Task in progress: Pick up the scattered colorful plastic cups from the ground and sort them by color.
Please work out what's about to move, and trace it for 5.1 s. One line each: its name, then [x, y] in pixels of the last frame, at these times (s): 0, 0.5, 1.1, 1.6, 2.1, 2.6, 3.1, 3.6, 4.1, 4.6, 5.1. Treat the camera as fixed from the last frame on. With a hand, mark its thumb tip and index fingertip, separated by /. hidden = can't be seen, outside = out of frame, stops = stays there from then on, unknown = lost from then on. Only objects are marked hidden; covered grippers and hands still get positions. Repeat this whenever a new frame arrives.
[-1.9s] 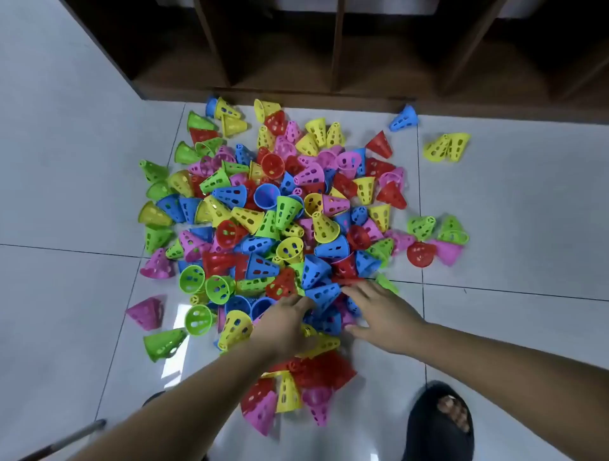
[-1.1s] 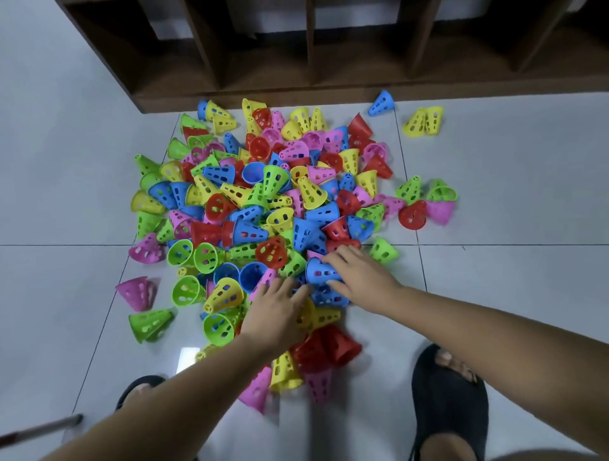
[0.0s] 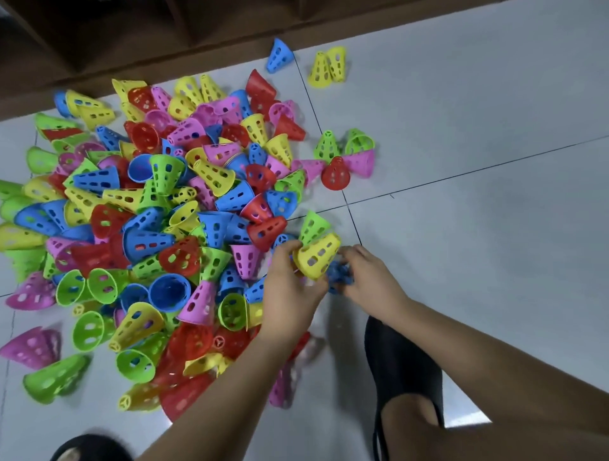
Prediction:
yellow plastic cup: [317, 255] [333, 259] [329, 268] [329, 272] [329, 272] hidden hidden hidden hidden hidden hidden
green plastic cup: [313, 227] [313, 227] [314, 229] [333, 227] [333, 239] [323, 273] hidden hidden hidden hidden hidden
blue plastic cup: [256, 290] [256, 290] [256, 290] [256, 290] [267, 280] [286, 268] [309, 270] [299, 270] stops
green plastic cup: [327, 145] [327, 145] [327, 145] [327, 145] [327, 145] [327, 145] [327, 145] [327, 145] [322, 166] [327, 173] [307, 262]
blue plastic cup: [284, 243] [284, 243] [284, 243] [284, 243] [284, 243] [284, 243] [284, 243] [284, 243] [284, 243] [295, 237] [266, 222]
left hand: [327, 278]/[305, 247] [347, 272]/[321, 249] [338, 280]/[316, 261] [320, 292]/[317, 262] [276, 293]/[257, 261] [297, 281]/[282, 254] [313, 280]/[306, 253] [292, 228]/[277, 213] [302, 246]/[290, 221] [300, 244]/[285, 226] [270, 229]/[251, 214]
right hand: [336, 288]/[335, 259] [349, 279]/[342, 267] [324, 233]/[310, 209] [347, 240]/[330, 218] [328, 238]/[335, 229] [320, 282]/[323, 261] [336, 229]/[327, 216] [319, 174]/[313, 139] [329, 174]/[319, 158] [328, 170]/[335, 151] [309, 265]/[303, 234]

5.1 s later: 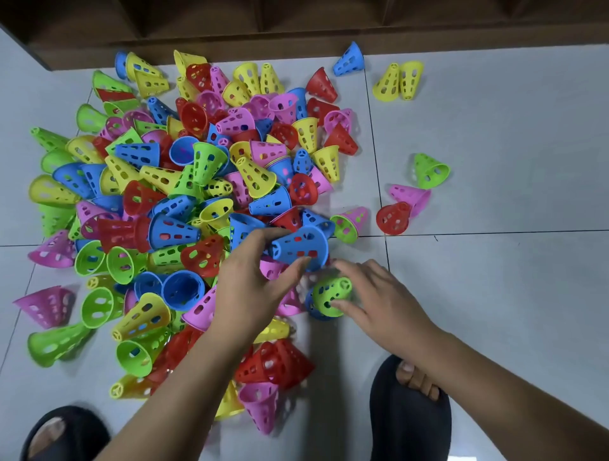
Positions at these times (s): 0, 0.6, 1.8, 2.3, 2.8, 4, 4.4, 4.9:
blue plastic cup: [301, 247] [336, 288] [329, 298] [329, 298] hidden hidden hidden hidden
red plastic cup: [301, 250] [301, 250] [356, 272] [362, 272] [327, 289] hidden hidden hidden
pink plastic cup: [270, 270] [270, 270] hidden [273, 258] [270, 273] [319, 286] [313, 293] [313, 293]
pink plastic cup: [289, 302] [289, 302] [289, 302] [289, 302] [289, 302] [289, 302] [289, 302] [278, 294]
pink plastic cup: [410, 198] [410, 198] [410, 198] [410, 198] [410, 198] [410, 198] [394, 208] [377, 220]
red plastic cup: [393, 218] [393, 218] [393, 218] [393, 218] [393, 218] [393, 218] [393, 218] [364, 249]
left hand: [304, 259]/[287, 236] [337, 305]/[333, 276] [278, 278]/[283, 261] [276, 267]/[269, 268] [274, 267]/[255, 246] [330, 300]/[315, 265] [304, 313]/[291, 282] [282, 315]/[273, 283]
right hand: [335, 301]/[336, 266] [341, 304]/[337, 281] [348, 270]/[353, 258] [355, 277]/[367, 240] [318, 296]/[318, 262] [378, 233]/[378, 200] [381, 216]/[390, 188] [373, 229]/[375, 235]

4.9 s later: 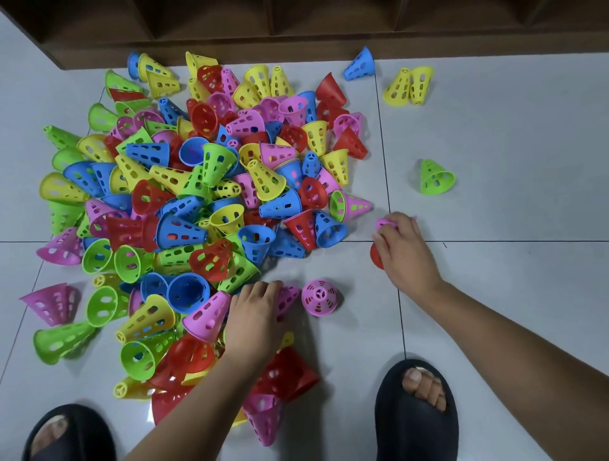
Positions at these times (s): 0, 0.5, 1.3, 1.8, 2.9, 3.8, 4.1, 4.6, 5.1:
pink plastic cup: [286, 298] [276, 262] [326, 296] hidden hidden hidden hidden hidden hidden
pink plastic cup: [385, 225] [378, 239] [374, 230] [339, 284] [342, 287] hidden hidden hidden hidden
red plastic cup: [377, 256] [392, 278] [392, 278] [392, 278] [390, 281] [349, 286] [360, 290] hidden hidden
yellow plastic cup: [286, 339] [286, 339] [286, 339] hidden [284, 333] [324, 266] [340, 281] [337, 292] [337, 292]
green plastic cup: [436, 178] [436, 178] [436, 178] [436, 178] [436, 178] [436, 178] [436, 178] [436, 178] [426, 186]
left hand: [288, 319]/[279, 286] [290, 270]/[267, 246] [336, 307]/[322, 279] [332, 304]/[322, 280] [287, 352]/[283, 328] [334, 264]/[323, 244] [349, 281]/[341, 260] [332, 323]/[323, 291] [319, 347]/[312, 315]
right hand: [381, 235]/[383, 240] [386, 255]/[376, 225] [377, 244]/[377, 227] [334, 288]/[334, 262] [389, 291]/[398, 261] [334, 299]/[350, 265] [338, 303]/[349, 279] [400, 232]/[399, 212] [412, 204]/[424, 189]

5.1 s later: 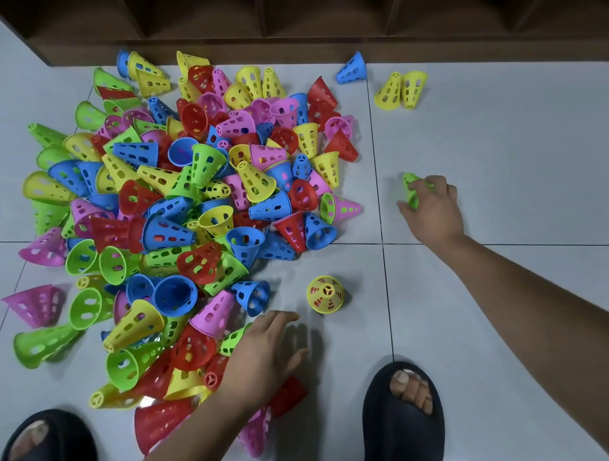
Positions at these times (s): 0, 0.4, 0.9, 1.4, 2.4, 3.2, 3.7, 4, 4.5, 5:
green plastic cup: [413, 189] [379, 242] [356, 281] [323, 323] [316, 337] hidden hidden hidden hidden hidden
red plastic cup: [289, 394] [289, 394] [289, 394] [288, 388] [278, 326] [298, 324] [297, 323] [297, 323] [297, 323] hidden
red plastic cup: hidden hidden hidden hidden [255, 406] [255, 406] [255, 406] [242, 423] [245, 401] [287, 330]
red plastic cup: hidden hidden [211, 388] [211, 388] [211, 388] [211, 388] [211, 388] [220, 387] [217, 385] [223, 361]
left hand: [307, 350]/[300, 317] [305, 366]/[293, 328] [294, 406]/[287, 356] [313, 392]/[286, 366] [291, 328]/[272, 291] [290, 343]/[283, 316] [230, 383]/[216, 361] [226, 398]/[219, 366] [229, 388]/[211, 367] [240, 359]/[216, 336]
right hand: [402, 207]/[413, 192] [380, 264]/[392, 226] [345, 270]/[363, 255] [319, 313]/[329, 286] [317, 329]/[322, 293] [311, 351]/[321, 349] outside/[242, 431] outside/[250, 452] [246, 444]/[234, 408] [261, 371]/[271, 332]

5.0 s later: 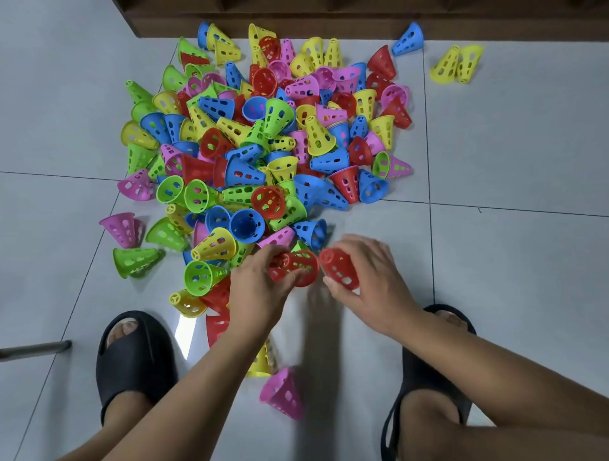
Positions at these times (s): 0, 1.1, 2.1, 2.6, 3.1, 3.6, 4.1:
red plastic cup: [339, 267] [347, 258] hidden hidden hidden hidden hidden
red plastic cup: [295, 268] [318, 317] [334, 254] [324, 258] stops
pink plastic cup: [283, 393] [283, 393] [283, 393] [283, 393] [288, 394] [297, 332] [325, 314]
yellow plastic cup: [262, 361] [262, 361] [262, 361] [262, 361] [250, 355] [257, 347] [281, 298]
left hand: [307, 272]/[286, 252] [332, 323]/[316, 295] [326, 264]/[331, 235] [266, 303]/[260, 280] [271, 361]/[257, 331] [273, 342]/[259, 321] [292, 285]/[280, 272]
right hand: [328, 279]/[336, 250] [341, 269]/[353, 243] [326, 275]/[337, 247] [284, 372]/[286, 346] [288, 392]/[286, 376] [310, 324]/[317, 335] [339, 330]/[335, 289]

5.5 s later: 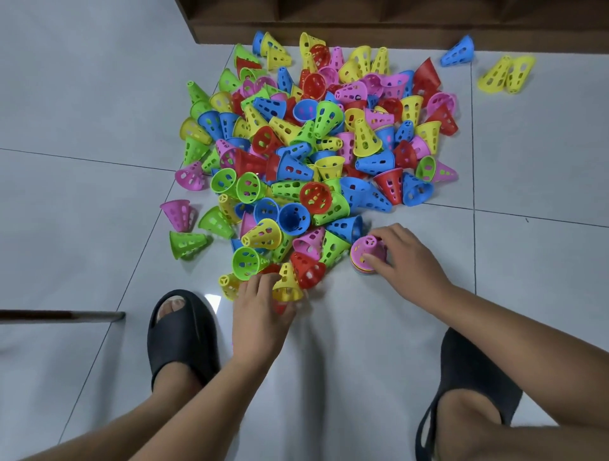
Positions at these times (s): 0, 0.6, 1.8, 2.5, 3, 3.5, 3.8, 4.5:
red plastic cup: [307, 270] [305, 269] [370, 240] hidden hidden hidden hidden hidden
red plastic cup: hidden [268, 314] [311, 260] [372, 251] [363, 259] stops
pink plastic cup: [274, 345] [274, 345] [274, 345] [274, 345] [274, 345] [227, 358] [240, 361] [272, 343]
yellow plastic cup: [287, 284] [287, 284] [287, 284] [287, 284] [287, 284] [287, 284] [283, 297] [302, 303]
left hand: [293, 303]/[280, 281] [281, 325]/[252, 296] [318, 250]/[309, 245] [382, 254]/[370, 236] [312, 304]/[305, 283] [269, 356]/[256, 337] [254, 369]/[259, 335] [313, 340]/[305, 304]
right hand: [368, 258]/[370, 239] [321, 295]/[305, 267] [361, 252]/[370, 216] [369, 286]/[375, 256] [340, 306]/[336, 295] [304, 326]/[285, 301] [297, 318]/[301, 300] [292, 308]/[306, 302]

